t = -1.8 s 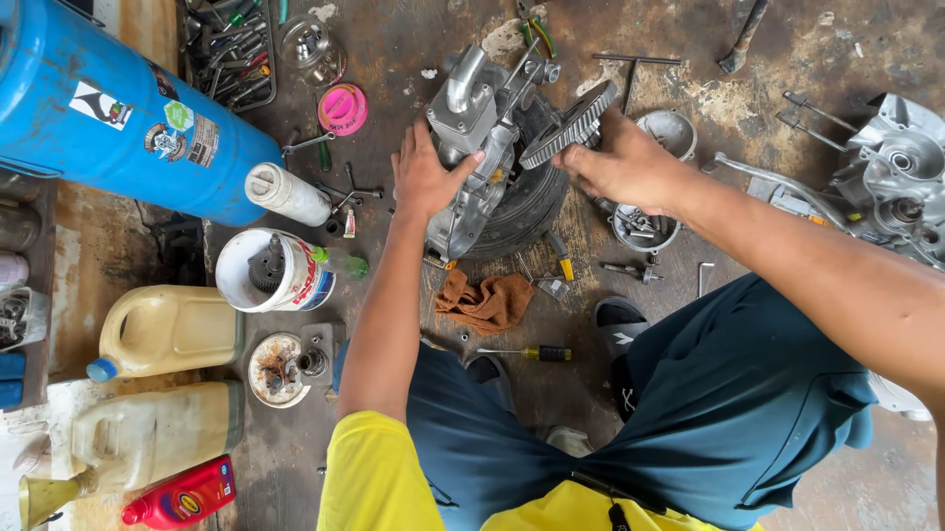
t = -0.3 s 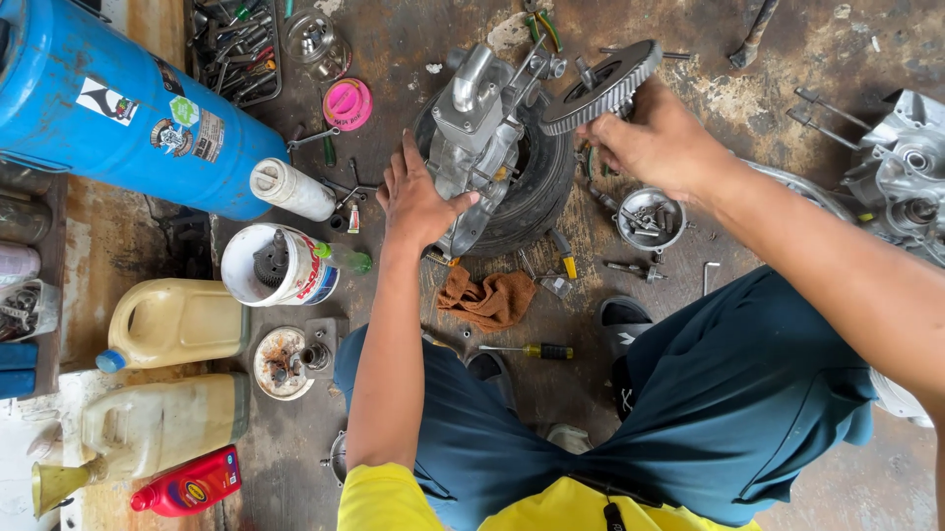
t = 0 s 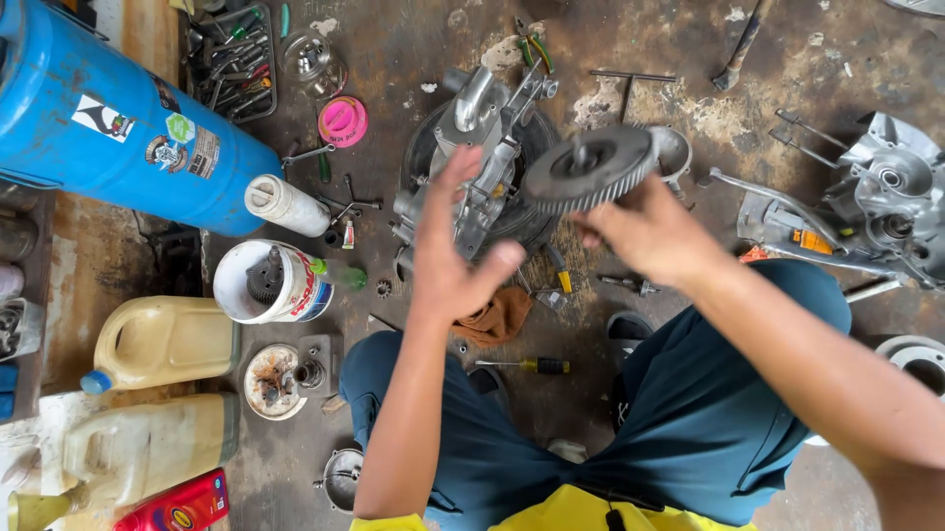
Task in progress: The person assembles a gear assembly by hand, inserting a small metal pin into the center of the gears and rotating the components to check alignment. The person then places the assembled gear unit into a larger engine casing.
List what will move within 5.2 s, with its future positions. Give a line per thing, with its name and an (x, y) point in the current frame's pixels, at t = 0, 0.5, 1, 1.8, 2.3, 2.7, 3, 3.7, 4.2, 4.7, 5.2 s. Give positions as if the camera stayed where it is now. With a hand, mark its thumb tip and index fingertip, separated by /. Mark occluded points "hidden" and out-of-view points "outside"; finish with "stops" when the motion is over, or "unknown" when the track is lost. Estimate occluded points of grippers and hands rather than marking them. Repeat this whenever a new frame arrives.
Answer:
steel gear cluster with shaft: (591, 171) (560, 240) (580, 204) (668, 141) (624, 156) (558, 175) (499, 192) (476, 214) (489, 209) stops
silver engine casing with intake pipe: (472, 162) (472, 162) (472, 162) (502, 128) (505, 122) (494, 125) (459, 124) stops
left hand: (526, 245)/(468, 143) (573, 272)/(555, 203) (490, 159)/(413, 138) (498, 149)/(473, 93) (488, 122)/(453, 76) (470, 124)/(433, 93) (426, 170)/(445, 133) (492, 232)/(465, 188) (512, 270)/(454, 187) (497, 263)/(455, 166) (490, 215)/(480, 177)
right hand: (574, 202)/(566, 186) (570, 251)/(558, 261) (574, 207)/(562, 220) (668, 150)/(653, 155) (621, 164)/(609, 172) (555, 190)/(553, 192) (507, 217)/(501, 230) (472, 223)/(471, 265) (475, 210)/(493, 214) (490, 208)/(491, 221) (487, 200)/(466, 236)

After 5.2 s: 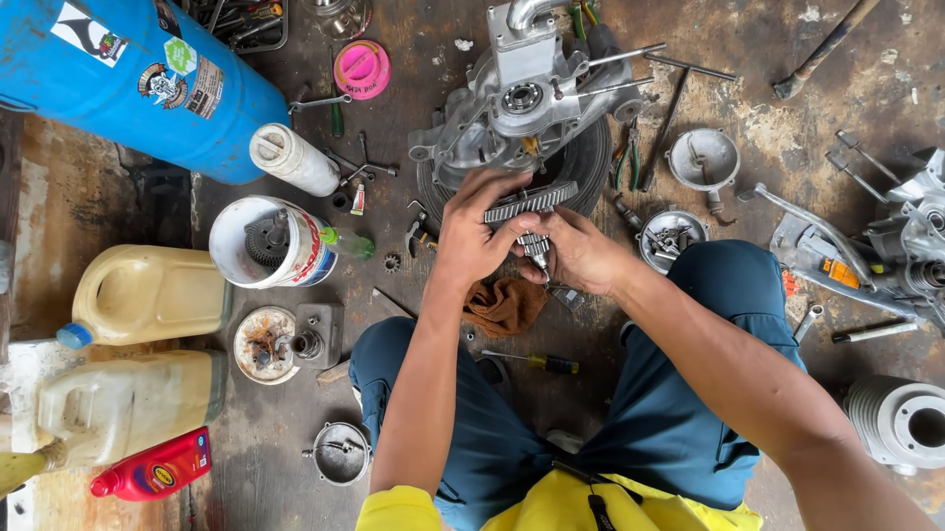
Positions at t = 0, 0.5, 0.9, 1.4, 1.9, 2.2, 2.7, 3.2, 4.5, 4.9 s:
steel gear cluster with shaft: (530, 209) (529, 227) (534, 235) (536, 238) (535, 241) (519, 243) (482, 221) (504, 236) (529, 232) (512, 218)
left hand: (540, 219)/(533, 175) (542, 281)/(517, 174) (520, 245)/(528, 232) (512, 253)/(506, 180) (501, 211)/(508, 168) (467, 199)/(501, 206) (429, 196)/(457, 201) (451, 191)/(486, 207) (554, 256)/(492, 183) (512, 221)/(487, 170)
right hand: (537, 201)/(498, 233) (533, 266)/(524, 223) (533, 271)/(527, 218) (541, 276)/(537, 213) (538, 276)/(540, 206) (537, 252)/(528, 207) (536, 233)/(537, 166) (584, 228)/(570, 204) (593, 185)/(583, 191) (585, 181)/(577, 182)

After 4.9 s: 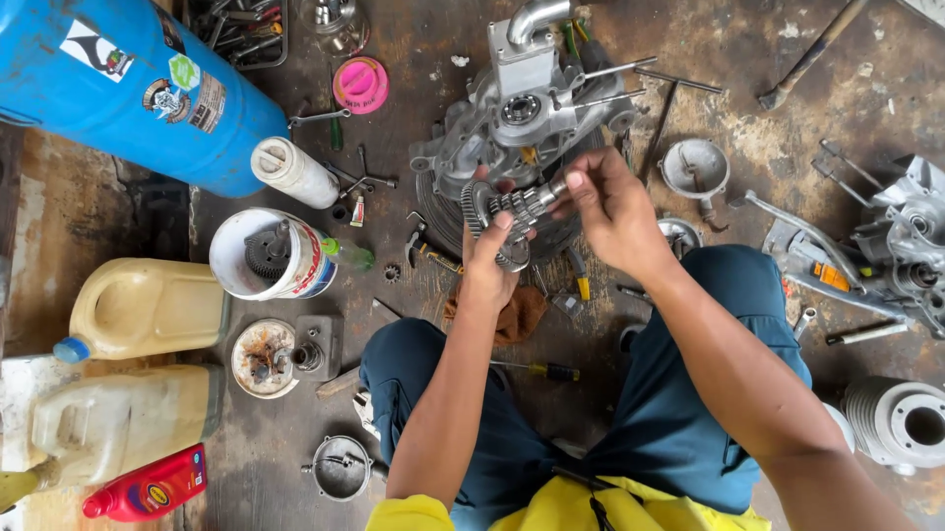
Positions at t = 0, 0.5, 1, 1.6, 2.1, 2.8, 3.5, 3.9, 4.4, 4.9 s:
steel gear cluster with shaft: (508, 217) (504, 217) (507, 219) (505, 210) (530, 211) (527, 210) (484, 205) (495, 205) stops
left hand: (508, 219)/(481, 171) (496, 216)/(482, 163) (490, 220)/(485, 165) (521, 225)/(479, 152) (590, 229)/(477, 156) (586, 227)/(477, 153) (474, 225)/(460, 155) (500, 226)/(461, 152) (498, 229)/(462, 157) (502, 229)/(454, 151)

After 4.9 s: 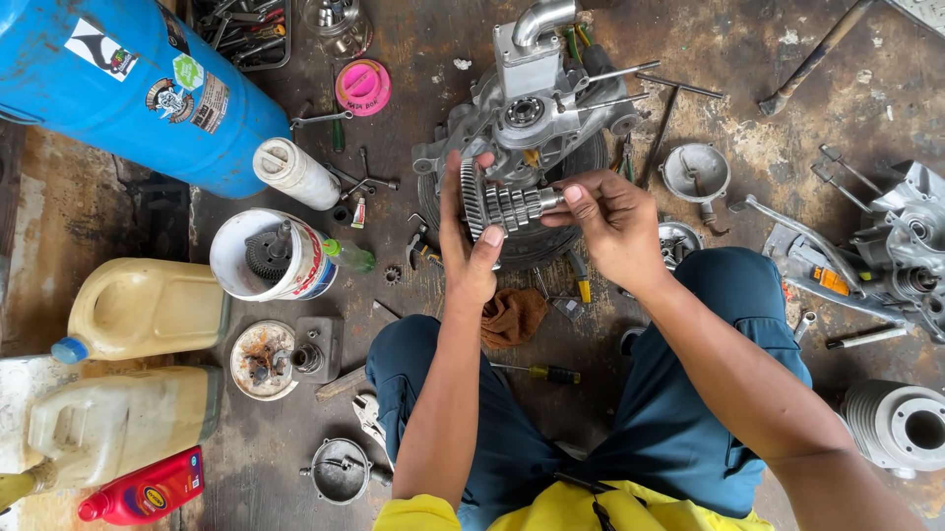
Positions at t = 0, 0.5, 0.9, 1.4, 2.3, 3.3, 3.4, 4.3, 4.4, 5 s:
left hand: (501, 232)/(454, 154) (499, 229)/(450, 156) (499, 231)/(459, 153) (497, 230)/(460, 154) (500, 219)/(476, 161) (503, 217)/(470, 156) (503, 222)/(471, 161) (486, 227)/(470, 153) (482, 226)/(470, 152) (503, 241)/(467, 150)
right hand: (577, 189)/(561, 189) (567, 194)/(555, 193) (578, 183)/(560, 186) (566, 187)/(554, 190) (576, 181)/(558, 183) (580, 183)/(563, 183) (580, 186)/(562, 186) (585, 184)/(572, 196) (585, 190)/(569, 193) (586, 214)/(575, 192)

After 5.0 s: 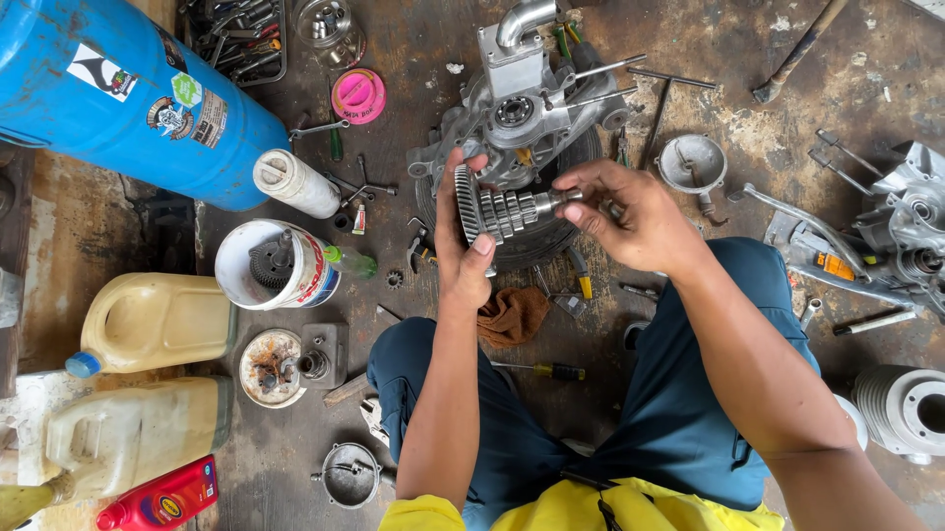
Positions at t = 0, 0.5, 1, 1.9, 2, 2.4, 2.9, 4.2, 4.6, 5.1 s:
steel gear cluster with shaft: (495, 214) (495, 216) (499, 221) (509, 223) (509, 223) (529, 221) (553, 235) (549, 237) stops
left hand: (492, 239)/(455, 151) (499, 242)/(451, 151) (534, 258)/(442, 155) (561, 259)/(466, 157) (562, 256)/(469, 157) (583, 247)/(488, 154) (592, 283)/(503, 168) (579, 283)/(510, 174) (572, 284)/(512, 171) (575, 290)/(520, 180)
right hand: (575, 210)/(564, 188) (584, 207)/(572, 196) (587, 203)/(574, 201) (582, 207)/(564, 194) (581, 209)/(563, 193) (538, 251)/(532, 196) (532, 255)/(525, 200) (534, 253)/(528, 197) stops

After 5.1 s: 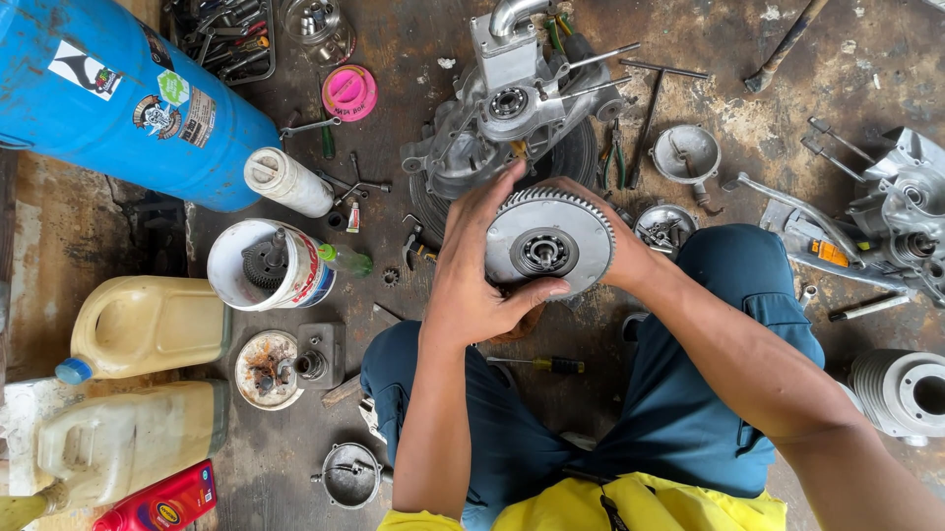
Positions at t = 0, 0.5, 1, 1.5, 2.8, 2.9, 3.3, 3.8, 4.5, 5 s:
steel gear cluster with shaft: (548, 243) (549, 248) (539, 242) (508, 215) (496, 220) (494, 221) (494, 252) stops
left hand: (574, 291)/(516, 180) (535, 263)/(521, 192) (525, 237)/(501, 185) (554, 262)/(469, 151) (462, 218)/(474, 181) (457, 211)/(479, 185) (446, 237)/(490, 220) (448, 238)/(484, 213) stops
right hand: (538, 256)/(529, 199) (538, 234)/(533, 190) (538, 240)/(534, 203) (545, 229)/(542, 171) (563, 219)/(559, 206) (560, 219)/(556, 207) (557, 244)/(544, 233) (553, 249)/(543, 237) (560, 243)/(548, 233) (557, 240)/(549, 232)

